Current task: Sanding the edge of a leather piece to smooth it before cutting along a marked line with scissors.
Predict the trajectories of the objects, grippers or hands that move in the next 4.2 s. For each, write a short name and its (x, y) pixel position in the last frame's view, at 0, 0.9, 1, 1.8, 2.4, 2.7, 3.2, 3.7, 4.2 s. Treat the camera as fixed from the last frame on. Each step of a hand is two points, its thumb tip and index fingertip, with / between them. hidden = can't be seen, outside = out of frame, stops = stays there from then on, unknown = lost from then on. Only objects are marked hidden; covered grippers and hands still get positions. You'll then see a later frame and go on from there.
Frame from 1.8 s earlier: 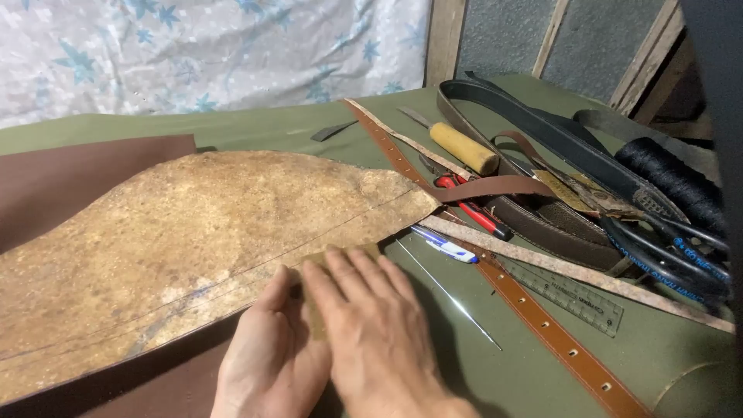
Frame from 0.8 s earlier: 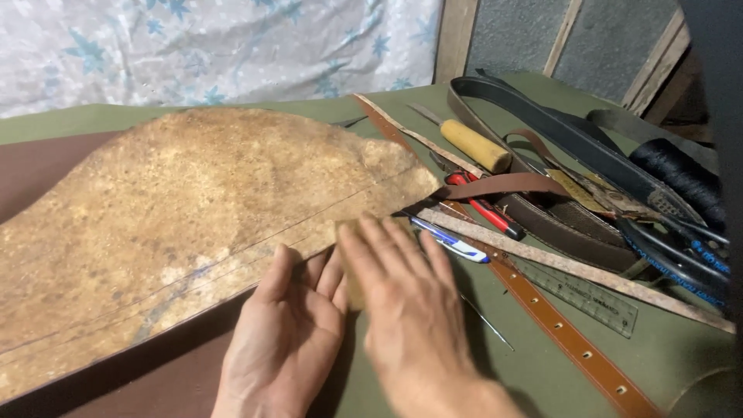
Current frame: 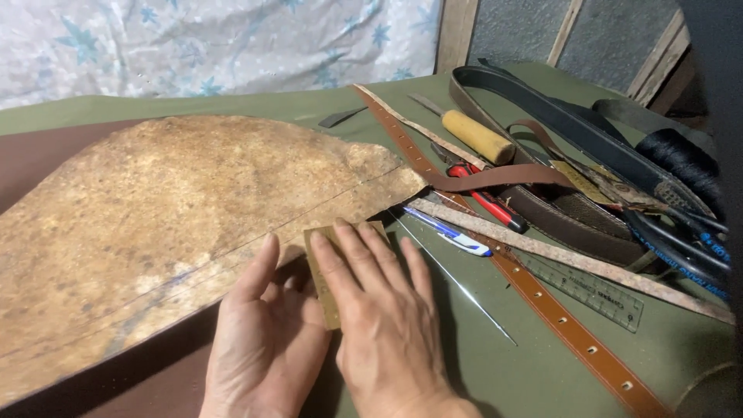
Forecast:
tan mottled leather piece: (172, 230) (157, 237) (158, 242) (156, 239) (92, 218) (108, 238) (115, 241) (108, 230) (119, 230)
small sandpaper square: (348, 269) (356, 256) (315, 280) (350, 259) (337, 267) (331, 275) (329, 279) (322, 285) (384, 234)
left hand: (276, 239)/(289, 243) (277, 244)/(284, 256) (275, 246)/(285, 252) (303, 246)/(316, 229) (214, 242)/(240, 257) (262, 244)/(278, 238) (267, 245)/(307, 232) (268, 233)/(294, 236) (264, 231)/(277, 251)
right hand: (353, 301)/(318, 230) (369, 289)/(323, 223) (353, 280)/(314, 225) (356, 293)/(323, 219) (359, 302)/(299, 233) (340, 294)/(294, 242) (331, 306)/(286, 252) (309, 309)/(275, 255) (411, 273)/(363, 191)

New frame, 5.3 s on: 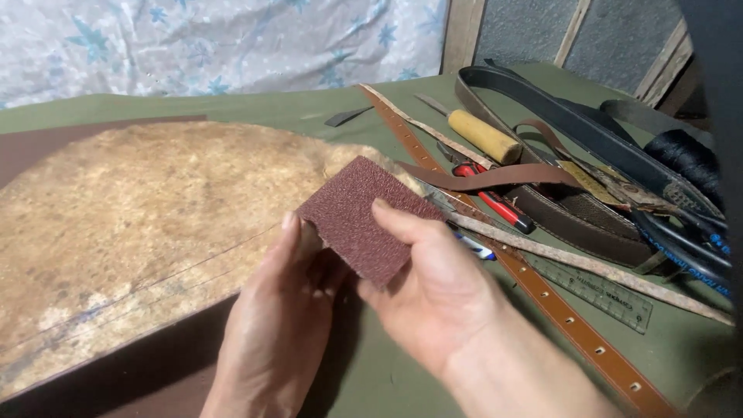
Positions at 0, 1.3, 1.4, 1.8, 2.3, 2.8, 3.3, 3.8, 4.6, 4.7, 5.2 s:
tan mottled leather piece: (134, 230) (399, 157) (394, 153) (401, 166) (413, 168) (416, 182) (423, 169) (421, 164) (400, 168) stops
small sandpaper square: (368, 218) (461, 216) (421, 220) (429, 218) (317, 313) (310, 328) (321, 331) (346, 309) (337, 289) (301, 316) (308, 318)
left hand: (296, 217)/(352, 195) (276, 233)/(280, 253) (278, 232)/(283, 247) (217, 163)/(283, 140) (231, 245)/(257, 241) (209, 260)/(298, 249) (263, 251)/(280, 246) (267, 248)/(278, 248) (263, 253)/(272, 256) (264, 247)/(283, 258) (269, 251)/(301, 247)
right hand: (373, 206)/(363, 193) (484, 177)/(487, 124) (451, 149)/(451, 85) (452, 153)/(426, 100) (317, 345)/(291, 274) (302, 347)/(277, 279) (293, 351)/(280, 284) (316, 334)/(316, 266) (326, 311)/(304, 249) (274, 343)/(265, 277) (277, 333)/(266, 279)

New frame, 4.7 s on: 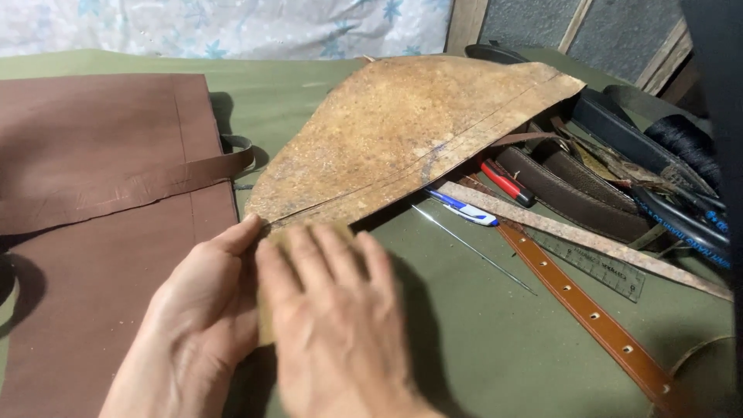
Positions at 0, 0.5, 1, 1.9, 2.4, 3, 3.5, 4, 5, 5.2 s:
small sandpaper square: (302, 281) (308, 284) (310, 278) (311, 287) (296, 290) (324, 260) (348, 252) (359, 242) (310, 268) (316, 262)
left hand: (263, 214)/(283, 226) (269, 216)/(301, 215) (263, 213)/(296, 214) (264, 221)/(294, 216) (259, 221)/(287, 215) (274, 229)/(285, 220) (262, 220)/(294, 207) (259, 221)/(299, 203) (252, 216)/(263, 223) (258, 209)/(266, 212)
right hand: (274, 306)/(266, 240) (276, 298)/(266, 243) (270, 287)/(267, 235) (283, 293)/(272, 238) (281, 284)/(279, 234) (314, 288)/(281, 231) (346, 269)/(309, 209) (356, 259)/(328, 202) (275, 284)/(266, 240) (280, 277)/(281, 235)

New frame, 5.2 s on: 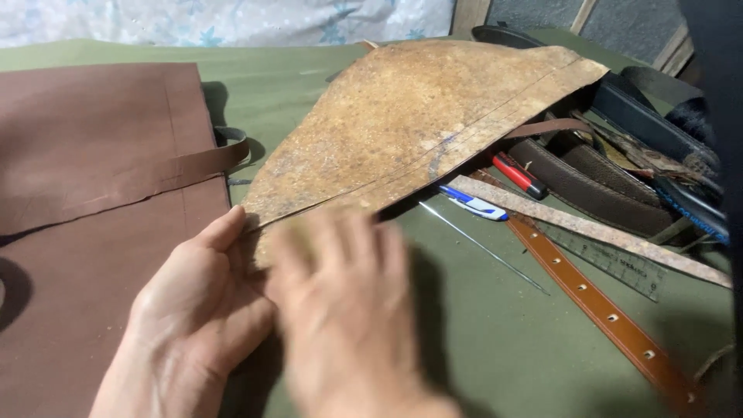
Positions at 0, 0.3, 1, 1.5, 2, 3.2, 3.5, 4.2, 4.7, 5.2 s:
tan mottled leather piece: (412, 120) (406, 122) (409, 120) (403, 119) (364, 97) (368, 127) (369, 125) (362, 130) stops
small sandpaper square: (313, 261) (325, 261) (384, 223) (377, 221) (353, 218) (351, 230) (358, 218) (325, 233) (346, 234) (330, 245)
left hand: (252, 206)/(260, 209) (237, 205)/(250, 215) (264, 221)/(294, 198) (254, 204)/(269, 200) (228, 184)/(241, 187) (258, 208)/(264, 220) (268, 208)/(276, 218) (273, 213)/(283, 207) (266, 219)/(261, 233) (269, 220)/(280, 214)
right hand: (275, 279)/(276, 234) (295, 283)/(285, 226) (396, 262)/(349, 196) (389, 262)/(343, 185) (381, 261)/(330, 187) (364, 284)/(320, 204) (389, 264)/(327, 183) (335, 262)/(283, 206) (339, 257)/(311, 201) (298, 256)/(288, 211)

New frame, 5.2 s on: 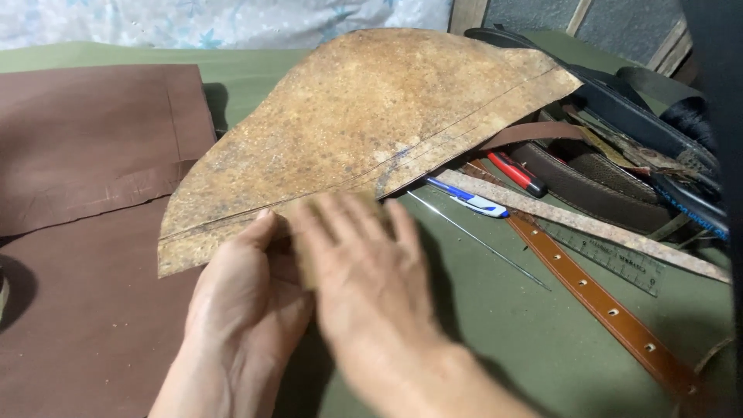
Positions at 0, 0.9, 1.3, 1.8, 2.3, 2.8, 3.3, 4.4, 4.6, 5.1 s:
tan mottled leather piece: (366, 125) (363, 125) (363, 124) (363, 125) (356, 104) (350, 110) (358, 127) (355, 129) (353, 131) (347, 125)
small sandpaper square: (337, 238) (334, 239) (321, 245) (325, 238) (320, 241) (323, 232) (320, 244) (312, 246) (372, 209) (379, 213)
left hand: (274, 212)/(286, 207) (269, 212)/(269, 214) (269, 205)/(297, 198) (263, 201)/(295, 190) (249, 187)/(296, 182) (251, 186)/(286, 190) (264, 198)/(294, 194) (259, 203)/(277, 201) (253, 205)/(264, 214) (243, 201)/(262, 202)
right hand: (305, 248)/(295, 204) (310, 258)/(294, 207) (295, 260)/(274, 214) (307, 265)/(273, 207) (300, 260)/(272, 210) (311, 251)/(282, 189) (305, 274)/(275, 213) (297, 266)/(272, 208) (373, 262)/(334, 176) (385, 240)/(342, 177)

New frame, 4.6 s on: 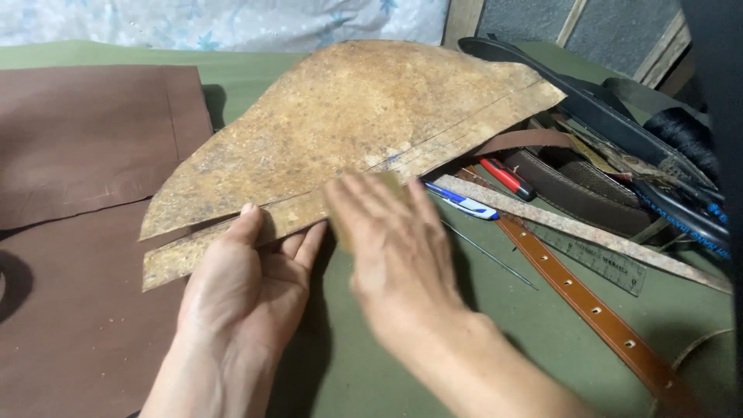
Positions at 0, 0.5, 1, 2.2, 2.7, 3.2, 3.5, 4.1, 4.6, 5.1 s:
tan mottled leather piece: (351, 136) (345, 130) (348, 137) (317, 136) (308, 143) (311, 145) (320, 146) (299, 142) (304, 148) (307, 149)
small sandpaper square: (368, 211) (375, 215) (360, 212) (360, 214) (316, 243) (348, 221) (371, 213) (327, 228) (388, 190) (360, 206)
left hand: (252, 206)/(263, 215) (242, 203)/(261, 204) (239, 193)/(242, 206) (260, 197)/(269, 208) (260, 200)/(262, 211) (256, 204)/(257, 217) (290, 198)/(291, 205) (273, 200)/(306, 189) (269, 207)/(274, 218) (269, 205)/(270, 215)
right hand: (369, 264)/(332, 179) (381, 241)/(339, 180) (364, 271)/(327, 180) (358, 255)/(321, 177) (345, 242)/(307, 190) (367, 258)/(300, 188) (383, 261)/(338, 179) (303, 243)/(277, 196) (405, 228)/(362, 150) (374, 248)/(323, 161)

